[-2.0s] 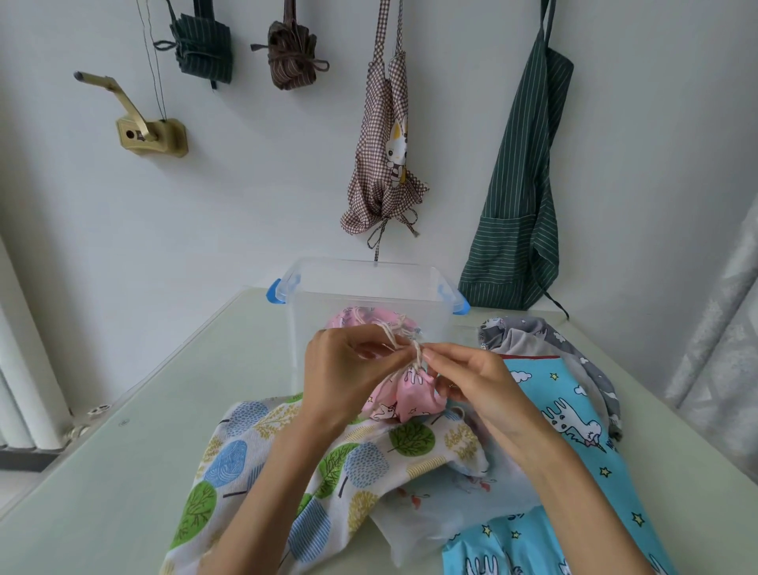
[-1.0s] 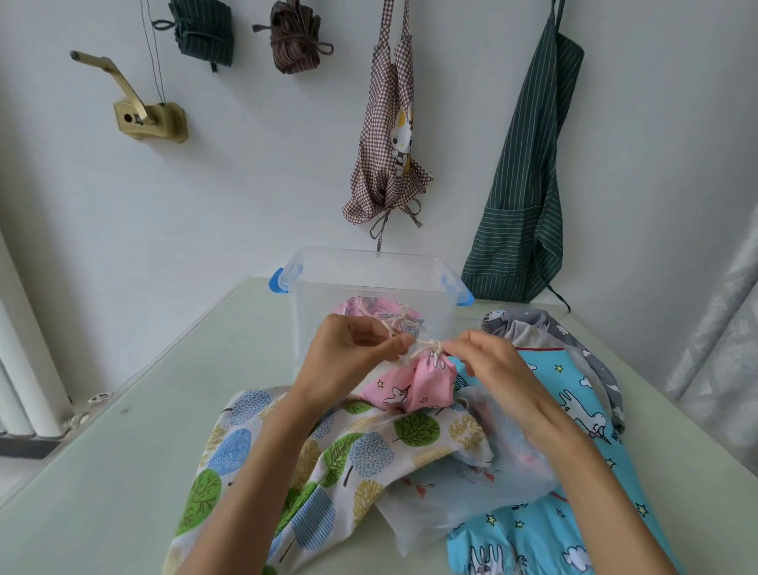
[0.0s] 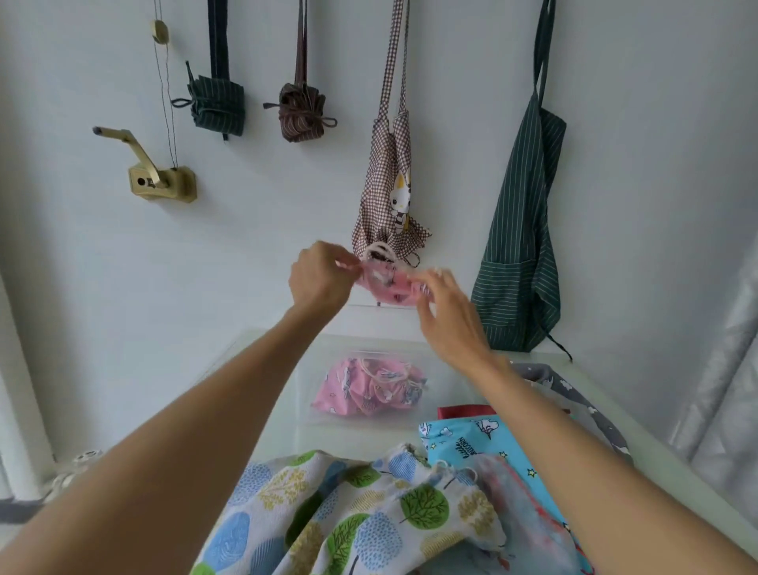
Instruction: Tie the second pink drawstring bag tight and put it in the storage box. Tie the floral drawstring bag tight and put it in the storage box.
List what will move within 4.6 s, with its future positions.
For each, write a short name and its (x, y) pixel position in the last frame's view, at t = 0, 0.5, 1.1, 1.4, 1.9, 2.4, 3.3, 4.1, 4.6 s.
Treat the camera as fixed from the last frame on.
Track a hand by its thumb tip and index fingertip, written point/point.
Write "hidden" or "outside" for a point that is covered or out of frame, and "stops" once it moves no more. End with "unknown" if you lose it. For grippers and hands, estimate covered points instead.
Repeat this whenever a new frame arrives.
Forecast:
pink drawstring bag: (390, 282) (385, 382) stops
floral drawstring bag: (349, 518) (349, 518) (324, 546) (387, 418) (398, 469) (387, 465) (376, 462) (374, 485) (379, 464)
left hand: (358, 263)/(358, 256) (356, 348)/(376, 341) (302, 523)/(328, 452) (328, 366)/(359, 345) (391, 494)/(370, 502) (381, 513)/(374, 520) (358, 489)/(321, 534) (293, 574)/(295, 555) (191, 542)/(190, 535)
right hand: (417, 288)/(409, 279) (419, 354)/(405, 342) (444, 500)/(446, 485) (477, 418)/(490, 409) (496, 511)/(486, 511) (402, 570)/(407, 535) (423, 474)/(413, 469) (471, 537)/(500, 574) (630, 501)/(619, 525)

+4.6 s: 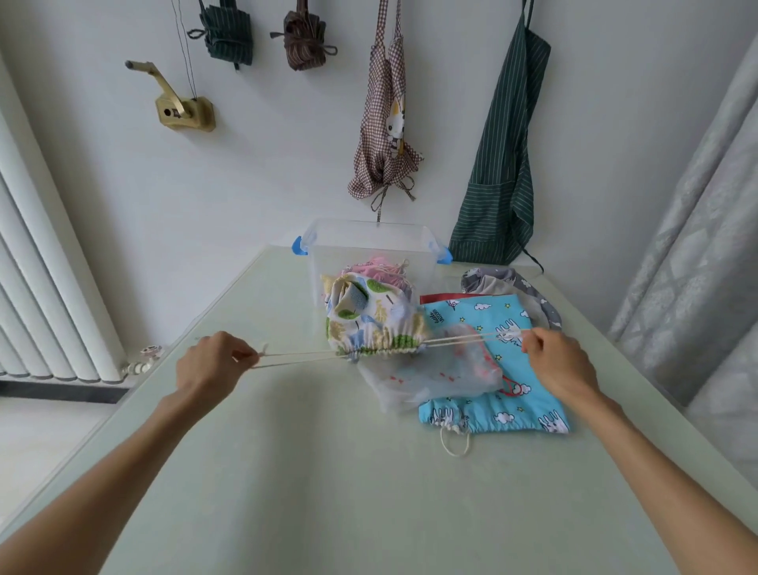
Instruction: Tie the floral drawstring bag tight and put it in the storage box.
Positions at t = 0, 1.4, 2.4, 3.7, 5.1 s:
floral drawstring bag: (372, 314) (368, 319) (376, 291) (364, 296) (369, 311)
left hand: (255, 356)/(254, 354) (302, 362)/(301, 339) (359, 273)/(364, 271) (413, 313)/(415, 329) (392, 289)/(401, 303)
right hand: (533, 333)/(526, 350) (453, 367)/(451, 351) (392, 284)/(419, 309) (421, 283)/(440, 312) (458, 261)/(468, 279)

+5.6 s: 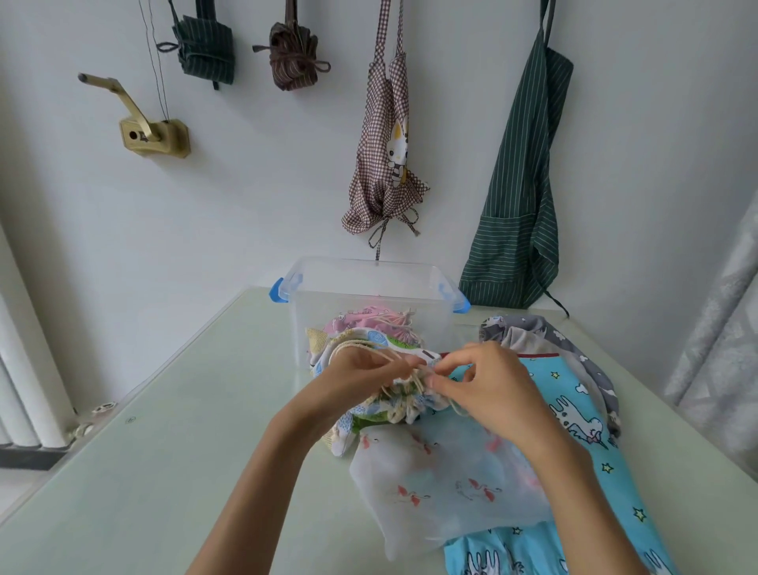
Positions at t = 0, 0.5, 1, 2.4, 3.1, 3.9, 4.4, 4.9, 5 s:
left hand: (419, 353)/(421, 383) (408, 383)/(411, 371) (419, 357)/(408, 339) (405, 334)/(413, 336) (398, 334)/(404, 344) (354, 320)/(359, 333) (398, 323)/(395, 352) (409, 355)/(400, 383) (412, 358)/(412, 372)
right hand: (420, 373)/(426, 378) (421, 371)/(412, 369) (413, 369)/(404, 379) (473, 313)/(462, 308) (426, 343)/(410, 327) (407, 359)/(419, 370) (413, 350)/(414, 367) (443, 337)/(435, 350) (438, 343)/(428, 358)

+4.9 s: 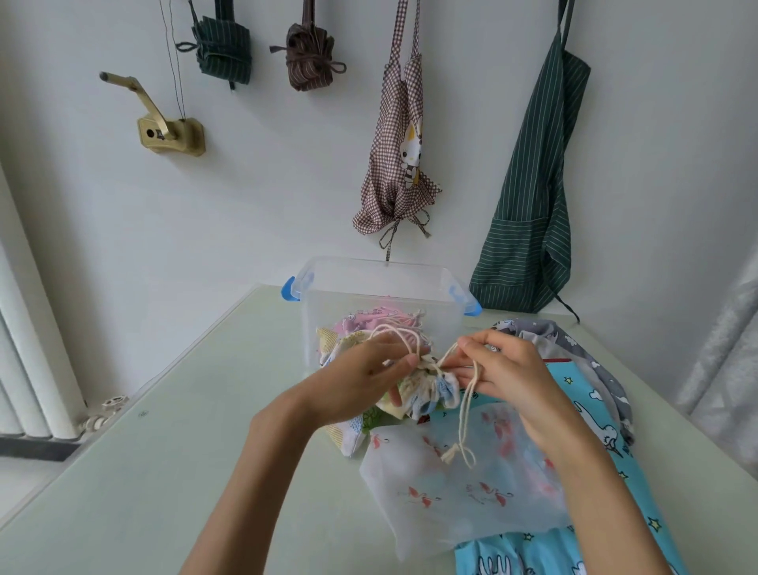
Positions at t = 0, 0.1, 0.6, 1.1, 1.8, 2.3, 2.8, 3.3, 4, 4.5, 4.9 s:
floral drawstring bag: (385, 394) (384, 394) (389, 394) (383, 378) (374, 406) (371, 387) (370, 398) (367, 401) (370, 401) (379, 406) (377, 404)
left hand: (423, 356)/(413, 385) (426, 360)/(425, 374) (416, 344)/(411, 360) (382, 301)/(401, 319) (425, 393)/(422, 415) (440, 413)/(440, 442) (423, 397)/(425, 425) (401, 361)/(408, 393) (407, 369)/(411, 386) (412, 368)/(416, 364) (420, 368)/(420, 355)
right hand: (457, 340)/(448, 352) (451, 345)/(442, 360) (442, 343)/(436, 360) (444, 349)/(441, 362) (441, 398)/(459, 427) (344, 300)/(346, 326) (398, 374)/(404, 387) (460, 310)/(482, 341) (415, 381)/(413, 386) (434, 357)/(422, 360) (414, 368)/(411, 365)

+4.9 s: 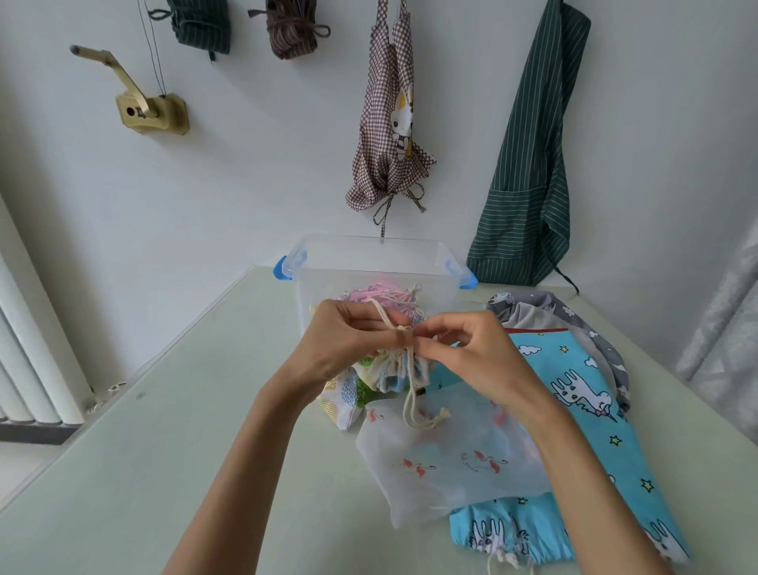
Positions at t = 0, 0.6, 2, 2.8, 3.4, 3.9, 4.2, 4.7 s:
floral drawstring bag: (370, 377) (375, 365) (367, 362) (357, 361) (445, 287) (374, 185) (358, 161) (356, 305)
left hand: (412, 340)/(411, 328) (406, 302)/(402, 303) (400, 311)/(393, 316) (314, 356)/(320, 308) (407, 374)/(402, 351) (345, 186)/(355, 189) (336, 159)/(342, 168) (351, 263)/(334, 287)
right hand: (406, 341)/(403, 338) (416, 309)/(412, 310) (486, 270)/(483, 337) (386, 356)/(377, 355) (450, 202)/(439, 185) (399, 223)/(407, 184) (374, 171)/(374, 190) (387, 264)/(396, 284)

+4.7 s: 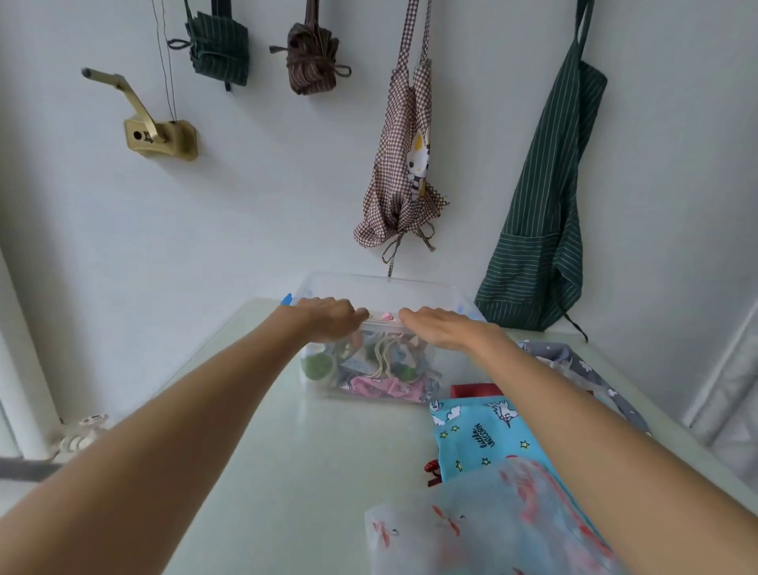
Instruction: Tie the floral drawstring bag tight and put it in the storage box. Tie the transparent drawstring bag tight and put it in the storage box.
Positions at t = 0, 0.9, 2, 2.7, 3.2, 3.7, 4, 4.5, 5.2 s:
transparent drawstring bag with red cord: (486, 525) (475, 556) (381, 450) (393, 446) (393, 479) (391, 474) (392, 472) (383, 465) (393, 466)
left hand: (362, 309)/(342, 333) (384, 556)/(374, 558) (317, 536)/(294, 518) (313, 497)/(331, 523) (297, 496)/(287, 524) (335, 571)/(305, 522) (325, 562)/(299, 527) (222, 501)/(191, 528) (269, 497)/(261, 549)
right hand: (402, 312)/(408, 331) (523, 504)/(531, 498) (438, 516)/(441, 517) (502, 484)/(499, 511) (485, 486)/(526, 540) (451, 571)/(486, 544) (467, 538)/(488, 530) (508, 530)/(533, 512) (527, 504)/(603, 562)

